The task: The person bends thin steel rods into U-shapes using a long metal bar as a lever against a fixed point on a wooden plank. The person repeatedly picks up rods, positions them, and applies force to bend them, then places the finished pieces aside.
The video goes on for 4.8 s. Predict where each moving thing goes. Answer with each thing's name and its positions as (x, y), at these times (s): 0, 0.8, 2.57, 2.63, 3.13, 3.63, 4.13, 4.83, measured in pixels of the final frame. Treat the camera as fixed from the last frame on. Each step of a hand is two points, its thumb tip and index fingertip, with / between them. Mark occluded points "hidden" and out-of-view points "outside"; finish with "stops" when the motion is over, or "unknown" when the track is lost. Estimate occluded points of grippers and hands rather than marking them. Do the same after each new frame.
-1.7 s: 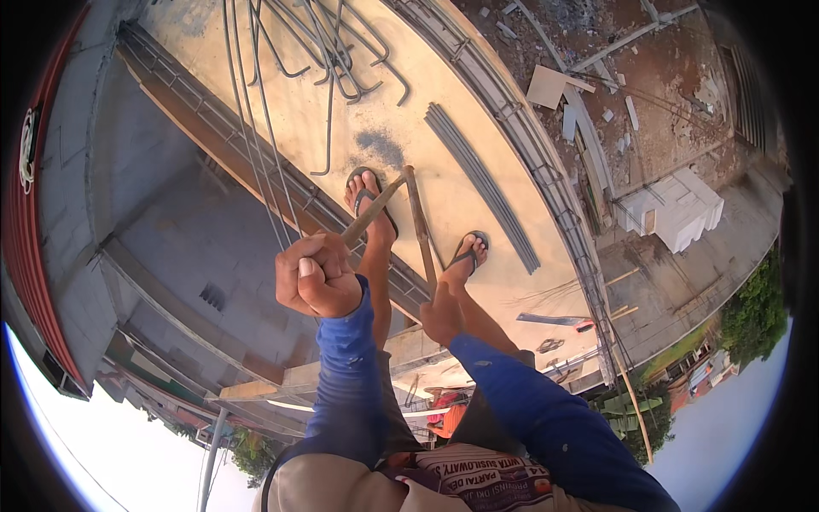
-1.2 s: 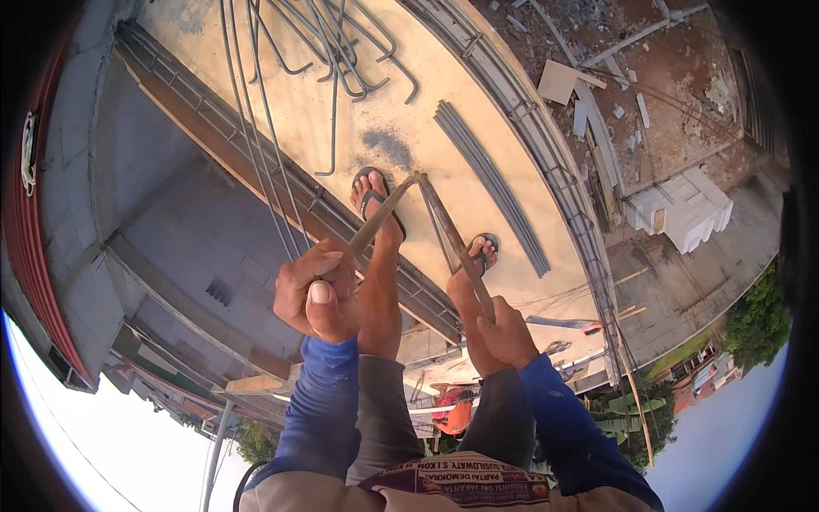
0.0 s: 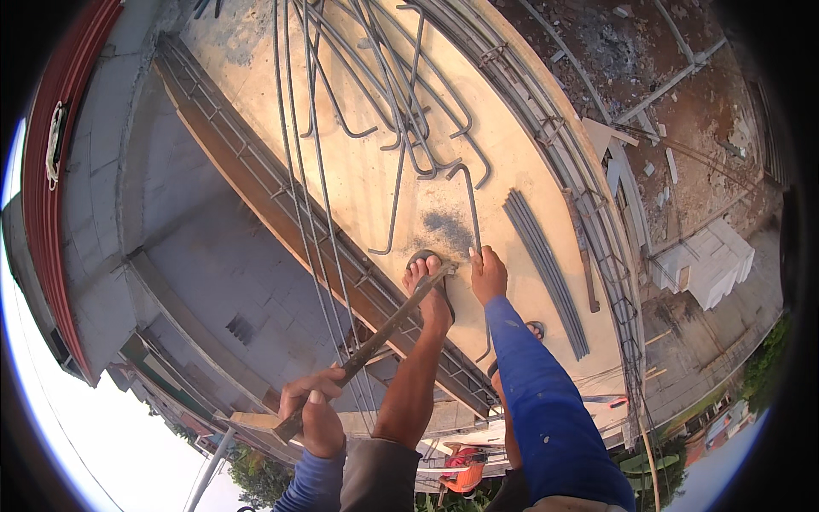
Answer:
long dark steel bending bar: (380, 338) (381, 337) (392, 315) (394, 314) (382, 315) (382, 322) (411, 327) (441, 340)
thin steel rod: (477, 250) (412, 88) hidden hidden hidden hidden hidden hidden
thin steel rod: hidden (534, 241) (456, 238) (456, 237) (467, 232) (476, 238) (470, 274) (471, 281)
left hand: (313, 396)/(319, 383) (325, 389)/(330, 378) (304, 395)/(321, 380) (302, 397)/(323, 384) (282, 396)/(309, 382) (286, 400)/(312, 378) (314, 404)/(342, 408) (358, 487)/(378, 394)
right hand: (474, 251)/(480, 257) (555, 285)/(567, 275) (478, 286)/(479, 285) (476, 288)/(478, 286) (488, 292)/(488, 295) (485, 293)/(487, 296) (480, 316)/(485, 319) (478, 319)/(483, 320)

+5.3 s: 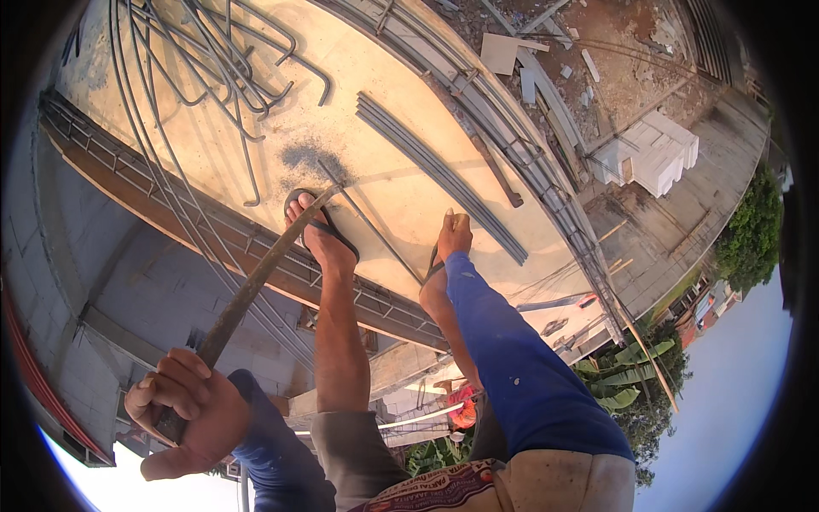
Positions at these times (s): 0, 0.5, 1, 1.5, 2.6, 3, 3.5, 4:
long dark steel bending bar: (260, 275) (250, 294) (234, 315) (165, 319) (149, 291) (134, 293) (171, 327) (314, 299)
rusty steel bending bar: (476, 138) (478, 136) (522, 124) (280, 72) (297, 93) (282, 102) (312, 141) (394, 247)
left hand: (154, 478)/(146, 393) (135, 419)/(139, 366) (149, 398)/(154, 348) (166, 400)/(162, 364) (156, 408)/(161, 369) (141, 393)/(142, 356) (176, 403)/(173, 363) (202, 458)/(208, 399)
right hand: (445, 213)/(446, 221) (519, 189)/(509, 190) (622, 172)/(600, 157) outside outside/(232, 24) (201, 27)/(213, 42) (163, 85)/(190, 108) (389, 376)/(397, 355)

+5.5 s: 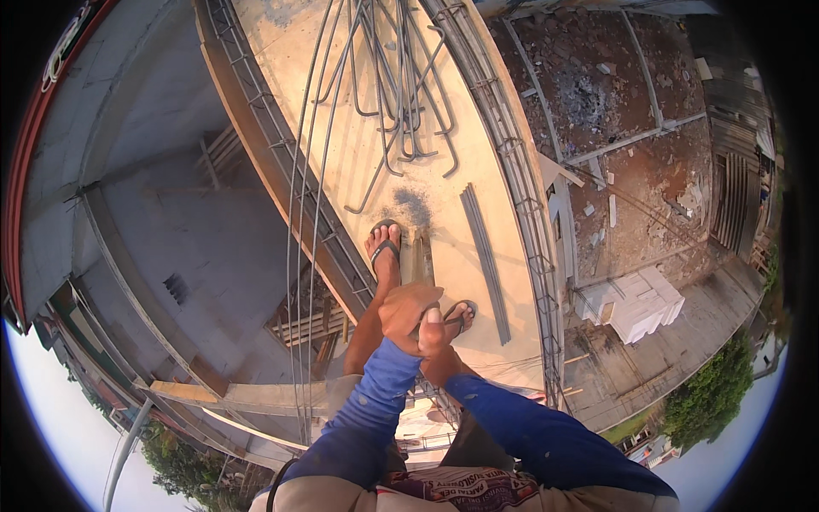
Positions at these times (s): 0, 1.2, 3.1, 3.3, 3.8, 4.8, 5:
long dark steel bending bar: (408, 266) (394, 267) (365, 248) (374, 243) (383, 254) (417, 271) (423, 276)
rusty steel bending bar: (426, 269) (503, 235) stops
thin steel rod: (422, 278) (422, 278) (429, 225) (429, 254) (419, 272) stops
left hand: (438, 314)/(439, 294) (349, 325)/(344, 313) (308, 293)/(311, 276) (318, 291)/(328, 280) (321, 315)/(327, 302) (383, 353)/(393, 333) (394, 356)/(402, 337)
right hand: (430, 357)/(440, 345) (424, 283)/(430, 280) (423, 231)/(434, 244) (421, 258)/(430, 270) (418, 290)/(424, 292) (414, 289)/(418, 288) (414, 289)/(418, 287)

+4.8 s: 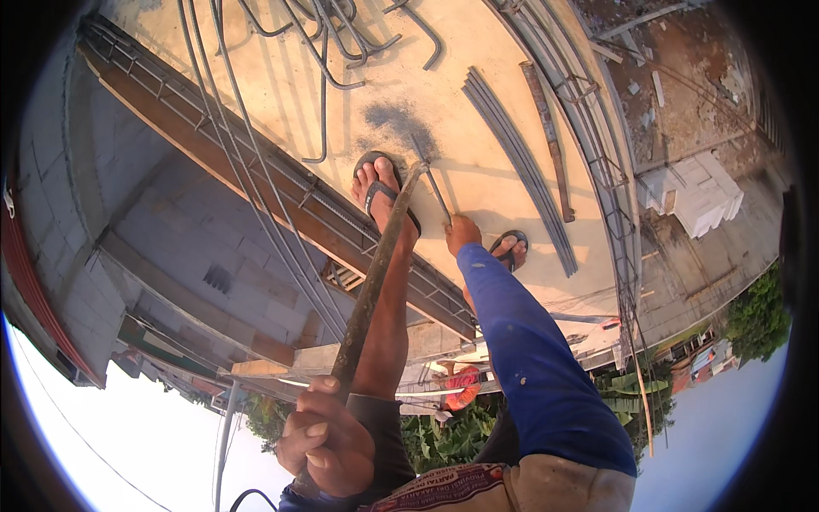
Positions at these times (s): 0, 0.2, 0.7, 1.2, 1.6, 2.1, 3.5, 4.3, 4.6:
long dark steel bending bar: (375, 275) (388, 283) (377, 300) (353, 288) (358, 250) (363, 267) (353, 236) (318, 220) (301, 225)
rusty steel bending bar: (552, 138) (552, 138) (552, 138) (549, 143) (561, 164) (650, 220) (541, 333) (532, 346) (541, 309)
thin steel rod: (440, 201) (441, 201) (449, 221) stops
left hand: (313, 456)/(324, 425) (332, 460)/(342, 429) (254, 454)/(275, 398) (221, 462)/(194, 400) (218, 413)/(218, 376) (209, 432)/(222, 388) (189, 401)/(215, 353) (198, 417)/(189, 370) (182, 404)/(173, 366)
right hand: (447, 224)/(453, 222) (447, 225)/(452, 220) (517, 205)/(517, 212) (568, 205)/(560, 206) (564, 217)/(558, 214) (627, 246)/(630, 234) (497, 316)/(502, 319) (475, 288)/(476, 284) (495, 243)/(498, 237)

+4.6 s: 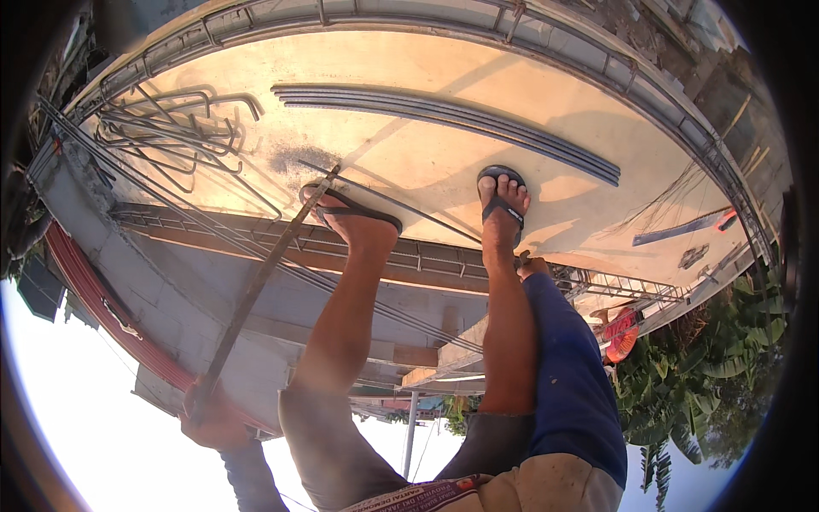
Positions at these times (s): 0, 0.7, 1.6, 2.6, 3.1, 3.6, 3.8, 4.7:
long dark steel bending bar: (261, 278) (259, 275) (266, 271) (274, 251) (229, 302) (175, 361) (175, 367) (164, 348)
rusty steel bending bar: (530, 265) (526, 266) (542, 263) (544, 269) (563, 294) (523, 206) (442, 215) (400, 187)
left hand: (193, 396)/(201, 381) (212, 390)/(206, 386) (216, 394)/(211, 391) (216, 389)/(206, 386) (159, 400)/(161, 368) (183, 407)/(177, 388) (204, 423)/(193, 405) (183, 400)/(176, 384)
right hand: (493, 190)/(496, 180) (495, 190)/(501, 182) (529, 266)/(534, 264) (529, 262)/(532, 264) (570, 235)/(577, 238) (483, 87)/(518, 116) (326, 143)/(357, 150) (305, 147)/(331, 144)

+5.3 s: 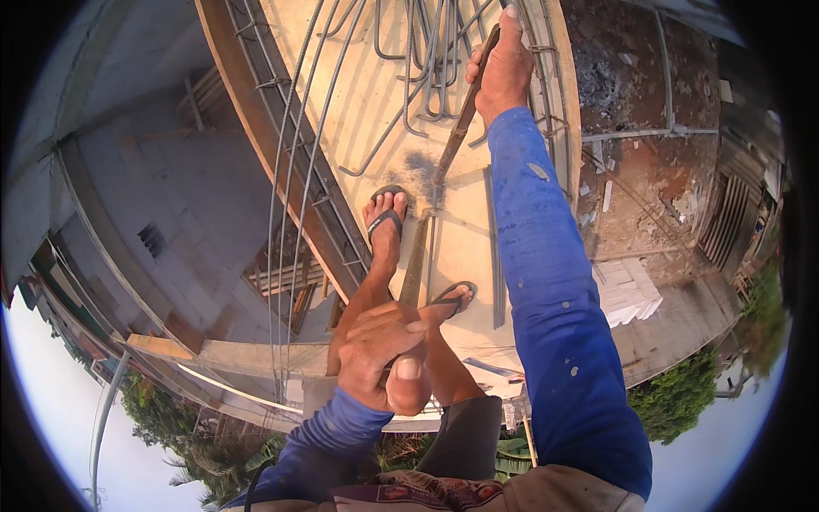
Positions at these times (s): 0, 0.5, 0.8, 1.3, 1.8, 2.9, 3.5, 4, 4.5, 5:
long dark steel bending bar: (415, 266) (399, 248) (395, 243) (449, 298) (507, 312) (455, 299) (452, 312) (392, 272) (409, 270) (380, 266)
rusty steel bending bar: (463, 119) (445, 119) (448, 119) (443, 171) (520, 301) (455, 272) (489, 289) (480, 234) (490, 240) (490, 240)
left hand: (408, 359)/(417, 321) (411, 353)/(418, 321) (376, 340)/(385, 306) (410, 344)/(420, 315) (465, 395)/(488, 363) (472, 333)/(476, 304) (389, 355)/(396, 321) (309, 341)/(308, 317) (361, 367)/(356, 355) (333, 339)/(333, 325)
right hand: (513, 20)/(484, 36) (456, 12)/(446, 34) (461, 16)/(454, 37) (454, 61)/(448, 90) (470, 367)/(479, 356) (455, 331)/(475, 311) (487, 360)/(498, 352) (489, 286)/(498, 281) (418, 261)/(422, 260) (416, 257)/(419, 258)

